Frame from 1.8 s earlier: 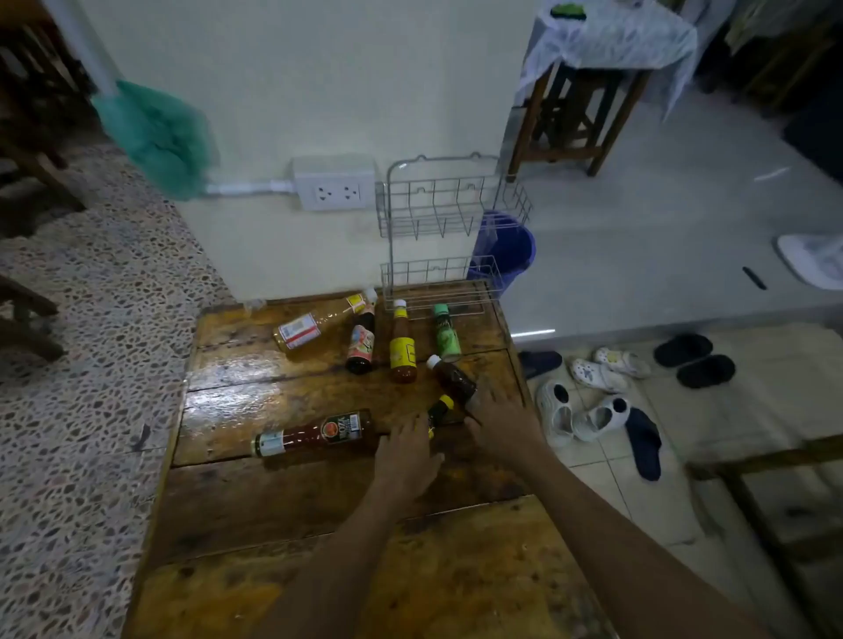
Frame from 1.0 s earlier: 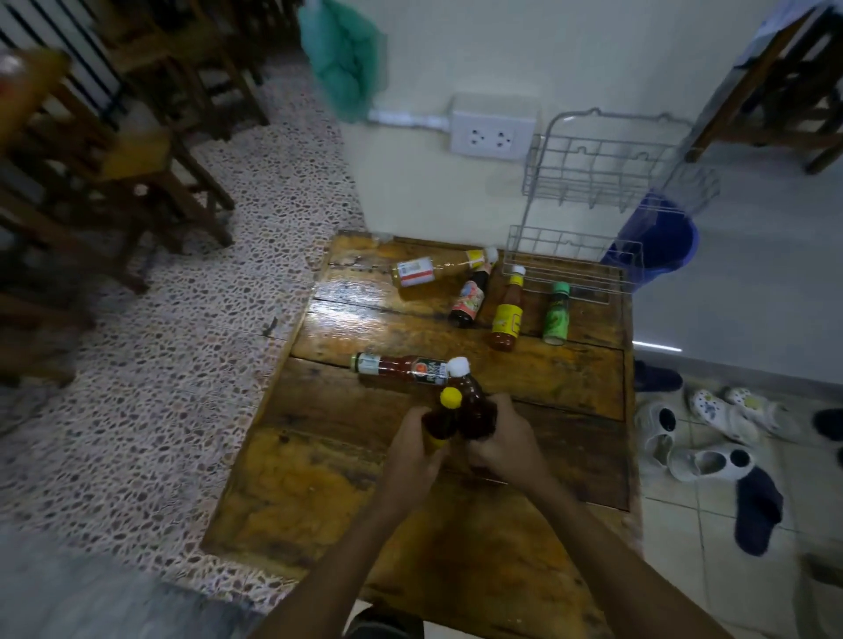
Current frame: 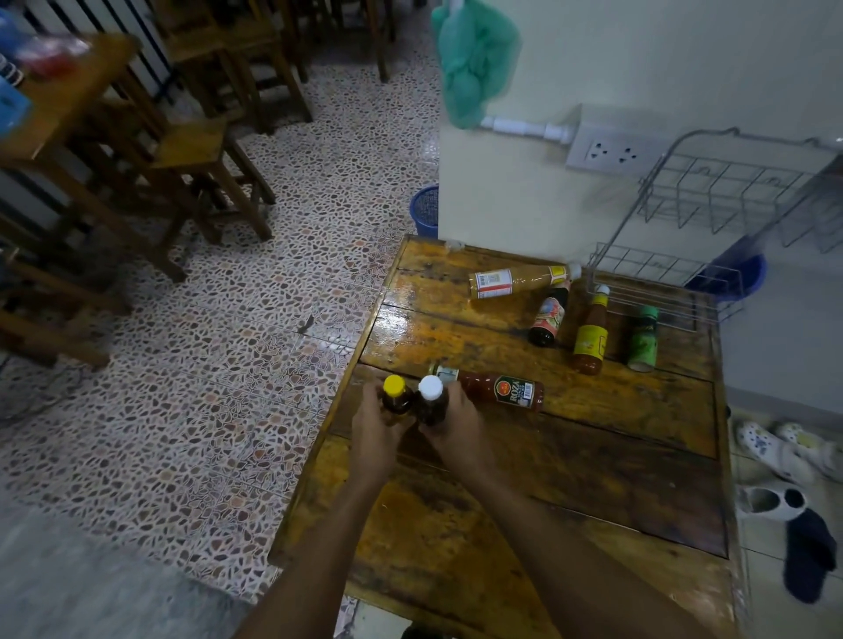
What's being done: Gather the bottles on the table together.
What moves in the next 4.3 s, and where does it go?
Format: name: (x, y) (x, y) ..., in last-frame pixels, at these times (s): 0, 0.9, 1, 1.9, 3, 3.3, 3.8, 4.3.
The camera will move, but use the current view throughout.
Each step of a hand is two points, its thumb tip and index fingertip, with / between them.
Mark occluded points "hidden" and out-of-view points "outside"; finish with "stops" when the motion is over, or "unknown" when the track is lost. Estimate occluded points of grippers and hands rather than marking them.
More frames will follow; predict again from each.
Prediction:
red sauce bottle with gold lid: (487, 387) (487, 387) (487, 387) (499, 382) (378, 441) (385, 428) stops
chili sauce bottle with yellow label: (591, 331) (591, 331) (591, 331) (593, 339) (435, 447) (428, 447) stops
left hand: (410, 419)/(391, 388) (533, 456)/(510, 440) (548, 417)/(518, 416) (526, 384)/(505, 393) (404, 454)/(380, 430) (410, 449)/(384, 412) (433, 495)/(418, 480) (582, 370)/(554, 353)
right hand: (421, 427)/(437, 391) (577, 427)/(591, 403) (592, 422)/(608, 398) (578, 353)/(607, 348) (422, 467)/(437, 437) (423, 462)/(440, 425) (446, 468)/(466, 422) (630, 371)/(656, 352)

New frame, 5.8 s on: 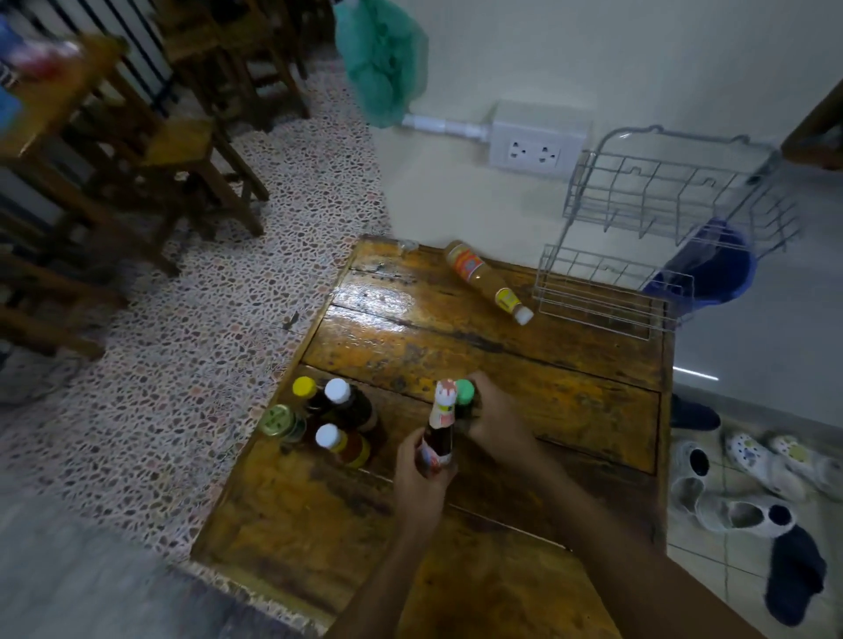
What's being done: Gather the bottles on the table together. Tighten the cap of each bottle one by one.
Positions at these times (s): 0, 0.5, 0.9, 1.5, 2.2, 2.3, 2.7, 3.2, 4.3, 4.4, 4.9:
dark bottle with red-and-white cap: (439, 432) (397, 464) (386, 456) stops
small bottle with green cap and label: (464, 399) (404, 413) (400, 413) (395, 422) stops
tall amber bottle with white cap: (486, 281) (486, 281) (486, 281) (486, 281) (486, 281) (485, 272) (483, 284) (513, 387) (453, 463) (454, 463) (492, 457)
left hand: (454, 464)/(431, 432) (414, 473)/(388, 453) (407, 460)/(380, 459) (409, 464)/(377, 463) (502, 451)/(472, 411) (498, 444)/(471, 403) (489, 444)/(466, 404) (489, 437)/(462, 388) (459, 480)/(458, 437) (463, 479)/(462, 441) (516, 496)/(515, 447)
right hand: (449, 420)/(460, 398) (418, 429)/(400, 393) (414, 431)/(395, 397) (409, 440)/(391, 398) (491, 320)/(499, 290) (482, 301)/(492, 272) (479, 306)/(468, 287) (514, 364)/(499, 363) (448, 487)/(444, 441) (449, 493)/(445, 438) (511, 454)/(531, 421)

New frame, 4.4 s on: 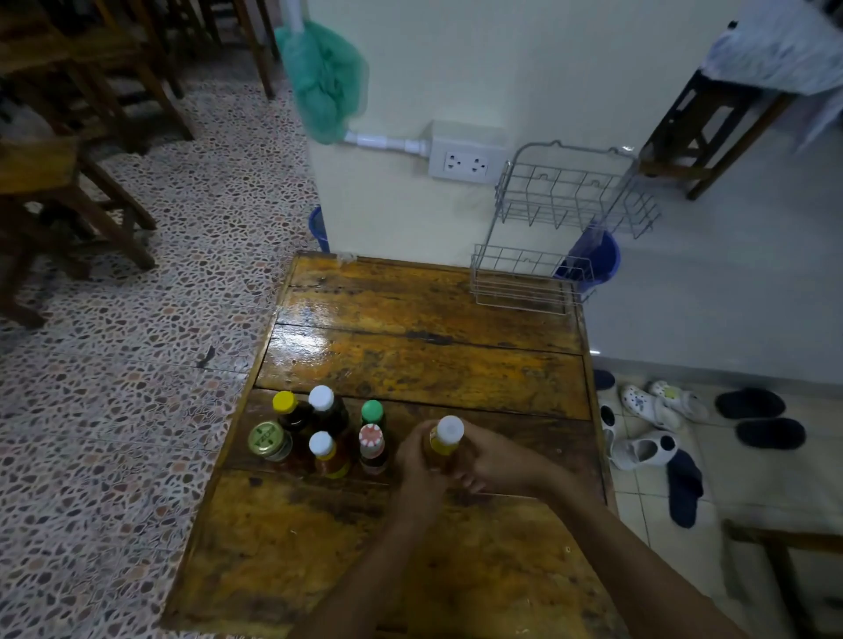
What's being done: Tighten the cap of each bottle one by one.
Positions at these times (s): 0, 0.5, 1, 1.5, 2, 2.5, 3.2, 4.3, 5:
tall amber bottle with white cap: (441, 444) (483, 423) (523, 475) (525, 495) (546, 477) (527, 479) (529, 488) (593, 369) (578, 351)
left hand: (451, 457)/(445, 422) (509, 451)/(496, 413) (547, 506)/(525, 471) (538, 516)/(520, 474) (563, 513)/(555, 476) (544, 503)/(530, 460) (545, 525)/(535, 485) (608, 398)/(593, 363) (586, 364)/(581, 338)
right hand: (449, 467)/(433, 421) (511, 407)/(517, 379) (581, 420)/(582, 449) (598, 450)/(594, 476) (611, 422)/(607, 451) (584, 444)/(587, 451) (584, 478)/(588, 480) (604, 364)/(619, 346) (585, 345)/(601, 328)

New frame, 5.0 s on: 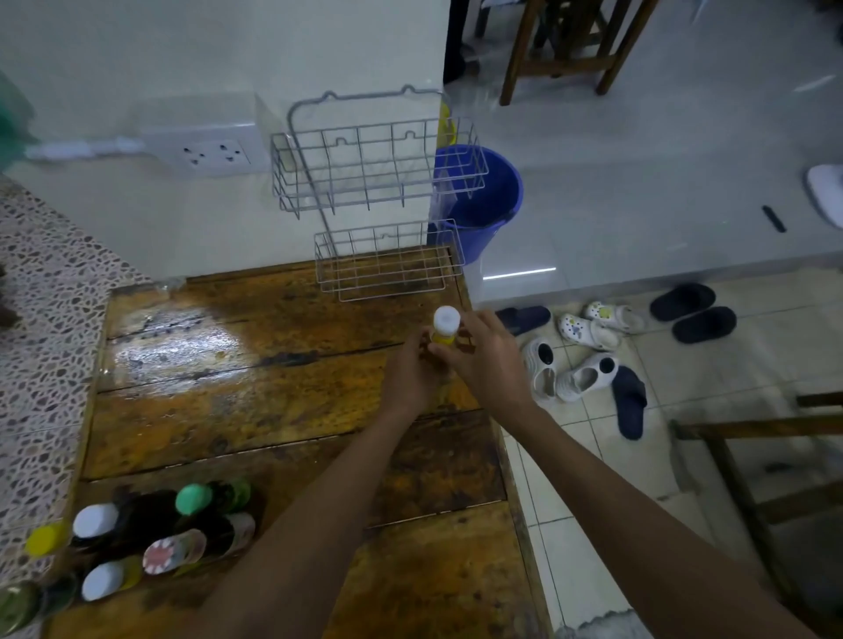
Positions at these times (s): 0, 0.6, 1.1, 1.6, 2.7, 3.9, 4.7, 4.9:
dark bottle with red-and-white cap: (200, 543) (200, 543) (200, 543) (214, 558) (386, 508) (456, 394) (450, 385) (450, 385)
left hand: (451, 360)/(442, 329) (448, 375)/(426, 349) (292, 544)/(264, 541) (247, 551)/(229, 540) (404, 519)/(402, 498) (456, 404)/(452, 389) (402, 444)/(380, 417) (311, 503)/(288, 487)
right hand: (435, 347)/(453, 319) (436, 360)/(460, 327) (241, 549)/(242, 487) (169, 592)/(183, 556) (407, 470)/(442, 497) (448, 398)/(461, 378) (433, 445)/(441, 429) (332, 479)/(340, 455)

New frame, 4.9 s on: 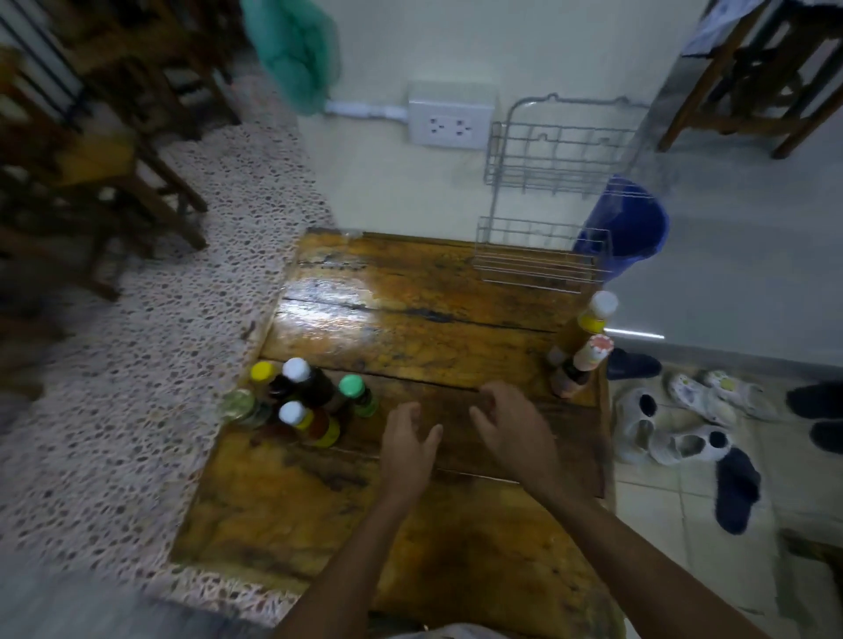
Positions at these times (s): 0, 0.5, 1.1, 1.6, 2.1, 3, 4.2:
small bottle with green cap and label: (358, 395) (358, 402) (483, 457) (524, 492) (537, 486) (550, 462) (569, 425)
left hand: (432, 426)/(415, 408) (382, 442)/(353, 415) (493, 490)/(508, 453) (519, 515)/(524, 486) (539, 531)/(558, 493) (552, 505)/(571, 469) (573, 448)/(566, 411)
right hand: (463, 406)/(472, 391) (348, 397)/(351, 379) (487, 423)/(516, 434) (556, 469)/(571, 497) (569, 453)/(573, 473) (580, 425)/(582, 443) (565, 406)/(587, 406)

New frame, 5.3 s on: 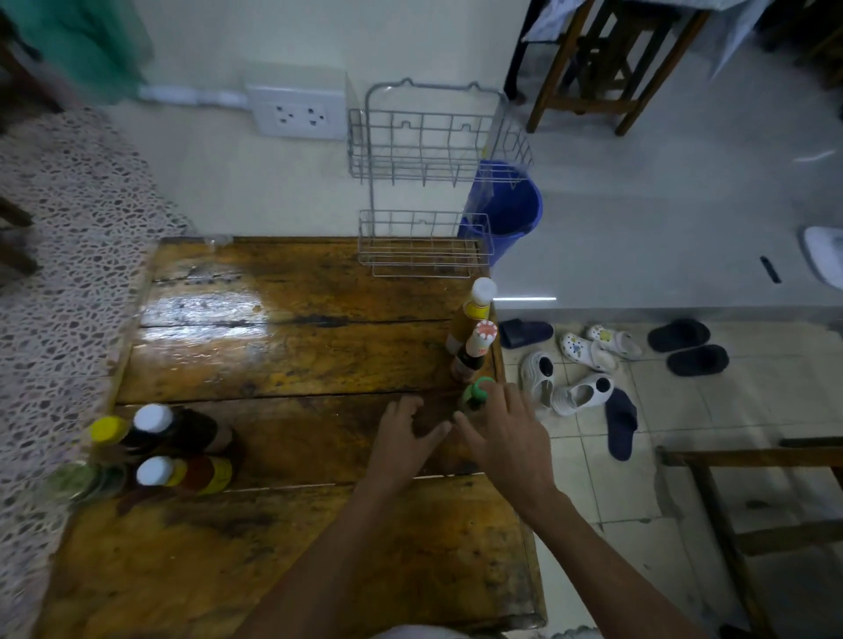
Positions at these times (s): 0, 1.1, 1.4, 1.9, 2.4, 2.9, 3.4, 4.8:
chili sauce bottle with yellow label: (188, 473) (222, 483) (331, 439) (371, 454) (369, 472) (361, 458) (362, 458) (488, 428)
left hand: (447, 422)/(424, 403) (267, 469)/(236, 456) (342, 463)/(321, 442) (361, 481)/(348, 458) (390, 503)/(355, 474) (376, 479)/(352, 457) (374, 482)/(338, 451) (489, 442)/(474, 421)
right hand: (458, 418)/(480, 393) (194, 476)/(212, 458) (351, 405)/(372, 409) (402, 420)/(416, 427) (395, 426)/(412, 445) (377, 426)/(398, 433) (405, 423)/(410, 442) (488, 431)/(507, 409)

